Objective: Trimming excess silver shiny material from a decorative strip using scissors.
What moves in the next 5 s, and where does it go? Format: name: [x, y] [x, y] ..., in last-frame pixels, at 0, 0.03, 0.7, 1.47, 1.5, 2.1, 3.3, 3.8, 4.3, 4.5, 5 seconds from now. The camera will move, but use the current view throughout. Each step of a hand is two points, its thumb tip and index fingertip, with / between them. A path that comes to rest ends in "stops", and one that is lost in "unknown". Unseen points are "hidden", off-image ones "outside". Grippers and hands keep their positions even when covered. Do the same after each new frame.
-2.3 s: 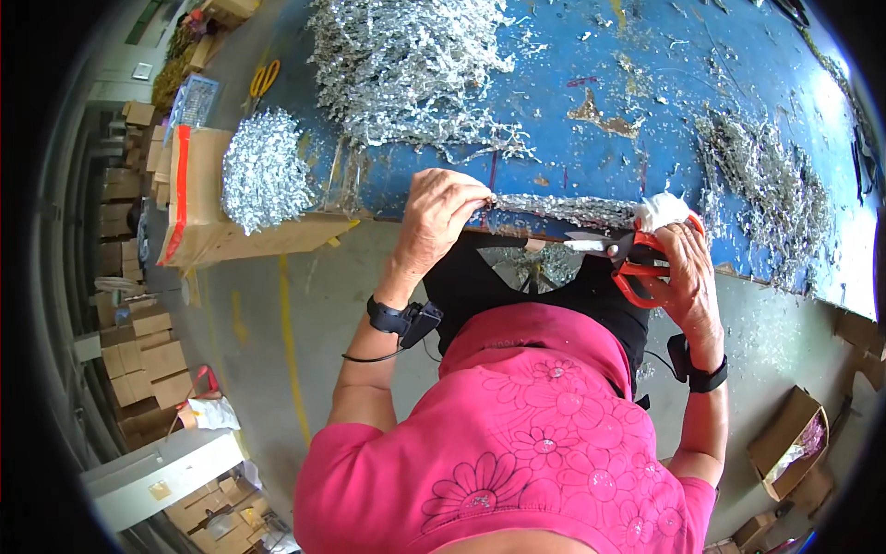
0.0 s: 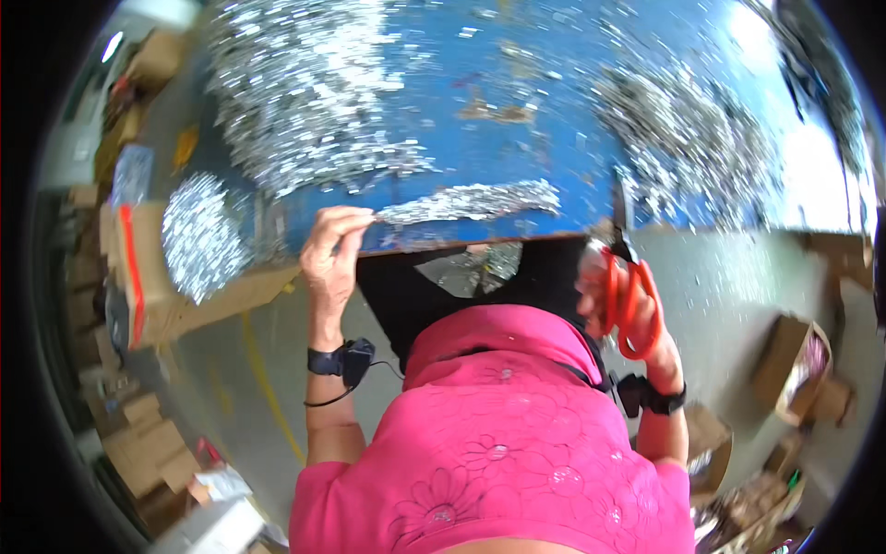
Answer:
red-handled scissors: [627, 266] [630, 262] [647, 245] [638, 252] [635, 249] [638, 252] [714, 201] [692, 164] stops
silver tinsel strip bundle: [471, 202] [462, 202] [203, 224] [188, 256] [188, 255] hidden hidden hidden hidden hidden hidden
silver tinsel strip bundle: hidden hidden hidden hidden hidden hidden [187, 5] [192, 4] [478, 134] [486, 154] [496, 195]
left hand: [364, 225]/[369, 218] [354, 227]/[357, 220] [157, 219]/[160, 208] [142, 214]/[139, 202] [149, 210]/[147, 199] [311, 178]/[298, 173] unknown
right hand: [636, 293]/[586, 273] [646, 281]/[593, 268] [674, 278]/[617, 249] [664, 284]/[606, 257] [663, 286]/[603, 257] [660, 281]/[606, 260] [702, 225]/[720, 194] [685, 177]/[700, 125] [531, 203]/[508, 157] [576, 211]/[558, 187] [584, 205]/[578, 185]

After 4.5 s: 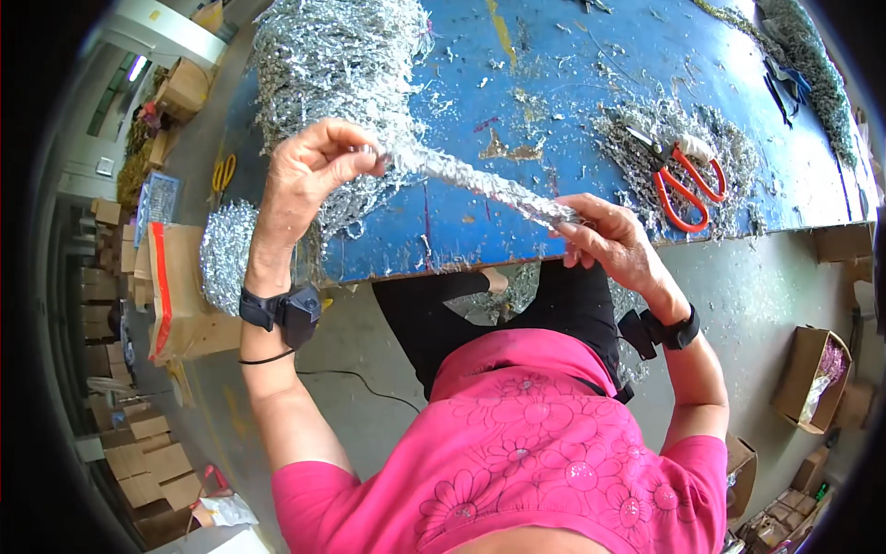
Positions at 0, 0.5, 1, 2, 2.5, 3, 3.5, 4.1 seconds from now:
silver tinsel strip bundle: [482, 183] [496, 224] [499, 227] [490, 230] [492, 233] [488, 233] [496, 230] [495, 229]
left hand: [371, 159]/[373, 147] [415, 239]/[413, 231] [421, 240]/[424, 230] [403, 248]/[407, 240] [403, 247]/[407, 238] [404, 246]/[407, 238] [413, 248]/[416, 240] [413, 246]/[416, 240]
right hand: [563, 225]/[547, 209] [574, 224]/[566, 207] [575, 228]/[573, 210] [569, 228]/[569, 212] [559, 233]/[565, 220] [560, 225]/[563, 214] [570, 193]/[565, 181] [575, 186]/[559, 166]

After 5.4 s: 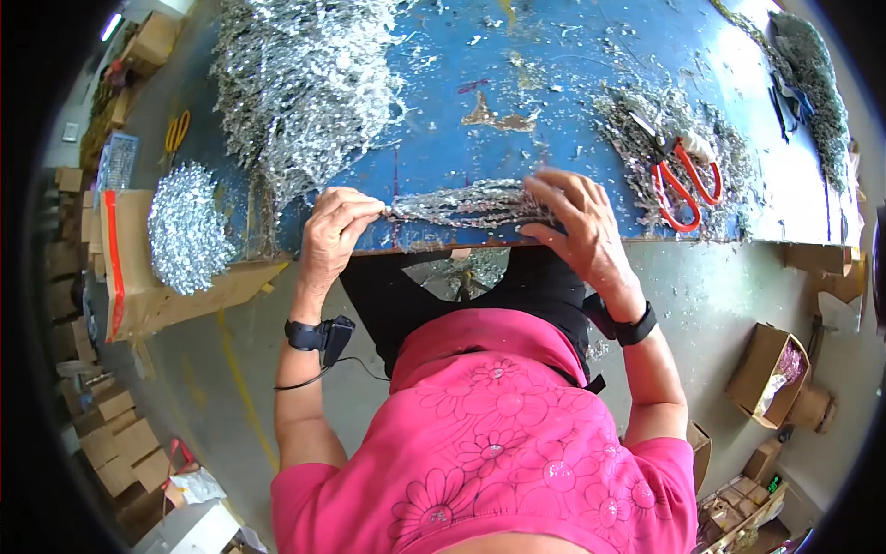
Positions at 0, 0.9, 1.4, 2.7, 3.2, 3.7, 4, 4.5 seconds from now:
red-handled scissors: [671, 163] [671, 163] [671, 163] [674, 166] [701, 169] [638, 274] [578, 285] [566, 281]
left hand: [376, 215]/[379, 206] [375, 215]/[381, 206] [376, 215]/[380, 204] [365, 216]/[369, 210] [373, 208]/[372, 195] [536, 215]/[544, 180] [536, 209]/[543, 190] [536, 205]/[543, 196]
right hand: [538, 211]/[543, 177] [564, 206]/[563, 188] [493, 216]/[489, 170] [674, 191]/[688, 168] [699, 192]/[714, 168] [643, 283]/[613, 264] [557, 322]/[570, 283] [540, 322]/[564, 265]

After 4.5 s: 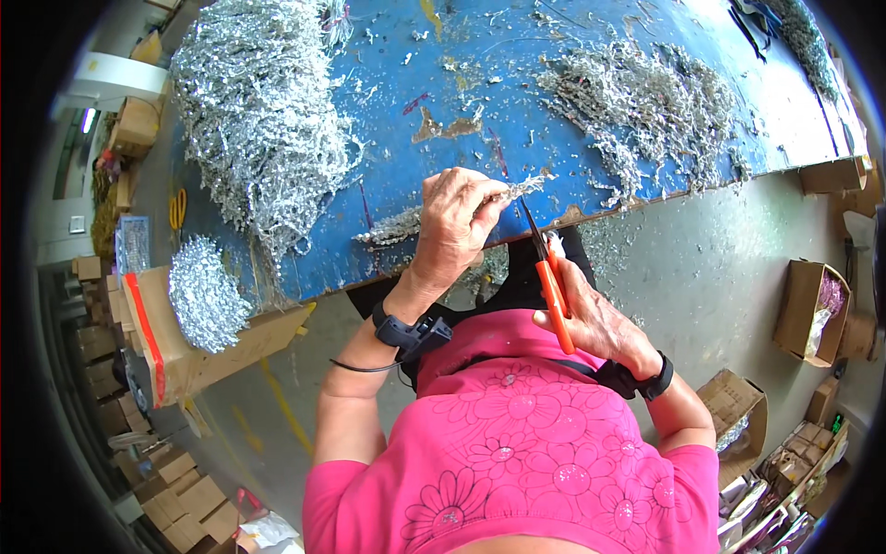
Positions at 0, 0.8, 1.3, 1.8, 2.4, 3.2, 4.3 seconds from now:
silver tinsel strip bundle: [450, 212] [440, 216] [441, 215] [429, 218] [425, 218] stops
left hand: [501, 202]/[502, 191] [510, 211]/[508, 200] [509, 207]/[505, 196] [509, 208]/[507, 196] [507, 209]/[508, 194] [509, 208]/[511, 195] [493, 185]/[493, 190]
right hand: [533, 317]/[551, 253] [523, 297]/[542, 252] [531, 280]/[552, 266] [538, 290]/[560, 254] [532, 293]/[556, 245] [545, 284]/[564, 247] [533, 306]/[558, 248]

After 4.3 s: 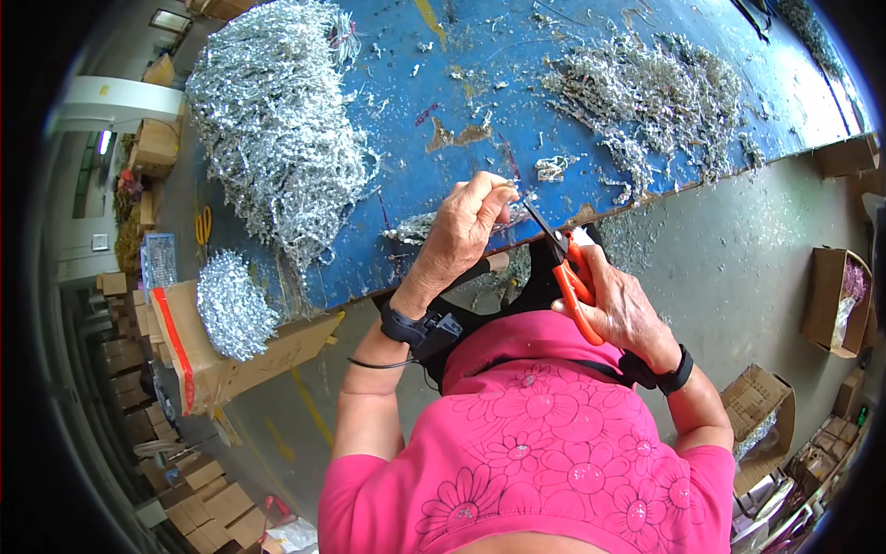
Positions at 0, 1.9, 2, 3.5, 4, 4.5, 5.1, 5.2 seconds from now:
red-handled scissors: [563, 266] [594, 261] [592, 260] [576, 273] [569, 270] [578, 266] [646, 234] [634, 227]
silver tinsel strip bundle: [440, 223] [441, 223] [440, 221] [460, 217] [461, 217] [460, 217] [481, 212] [467, 213]
left hand: [506, 190]/[507, 195] [526, 214]/[527, 200] [526, 212]/[527, 199] [514, 203]/[509, 197] [517, 207]/[513, 202] [512, 208]/[512, 195] [395, 234]/[389, 210] [385, 233]/[381, 218]
right hand: [552, 307]/[576, 249] [580, 291]/[597, 265] [580, 291]/[596, 266] [563, 314]/[586, 264] [557, 306]/[580, 263] [571, 285]/[587, 265] [630, 258]/[646, 247] [622, 259]/[636, 243]

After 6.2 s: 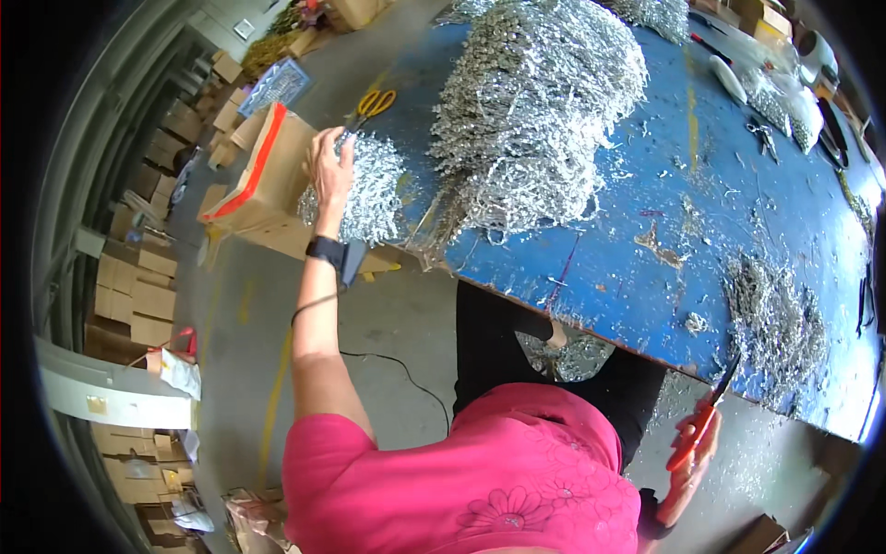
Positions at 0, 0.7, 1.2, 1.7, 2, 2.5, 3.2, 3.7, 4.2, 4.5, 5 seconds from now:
red-handled scissors: [707, 410] [754, 355] stops
silver tinsel strip bundle: hidden hidden hidden hidden hidden hidden [577, 258] [612, 246] [617, 313] [607, 326] [591, 288]
left hand: [355, 138]/[350, 136] [478, 162]/[474, 151] [468, 142]/[468, 134] [431, 10]/[432, 7] [469, 169]/[468, 166] [485, 219]/[479, 196] [475, 230]/[475, 207] [471, 203]/[473, 190] [623, 254]/[634, 255] [616, 269]/[631, 254] [620, 254]/[634, 211]
right hand: [692, 419]/[701, 405] [749, 372]/[773, 350] [750, 371]/[773, 347] [745, 372]/[771, 349] [679, 369]/[694, 346] [635, 334]/[649, 300] [601, 295]/[627, 251] [634, 226]/[644, 231] [616, 296]/[607, 287] [612, 305]/[592, 314] [615, 318]/[627, 273]

